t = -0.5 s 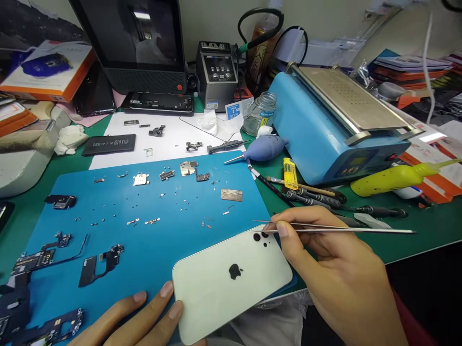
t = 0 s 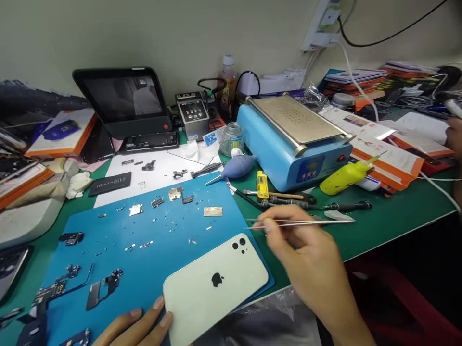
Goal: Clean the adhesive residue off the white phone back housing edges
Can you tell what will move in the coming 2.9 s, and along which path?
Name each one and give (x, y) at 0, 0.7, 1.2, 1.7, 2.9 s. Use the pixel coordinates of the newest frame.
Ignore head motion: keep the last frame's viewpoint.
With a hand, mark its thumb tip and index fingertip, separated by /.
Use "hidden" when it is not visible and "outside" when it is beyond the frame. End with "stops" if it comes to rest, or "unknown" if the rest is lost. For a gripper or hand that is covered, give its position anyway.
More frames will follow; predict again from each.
white phone back housing: hidden (214, 283) (206, 282) (193, 335) (212, 277)
metal tweezers: (300, 223) (329, 223) (278, 204) (276, 214) (274, 212)
right hand: (268, 216)/(264, 222) (329, 225)/(308, 206) (290, 224)/(273, 220) (270, 219)/(271, 210) (279, 218)/(269, 206)

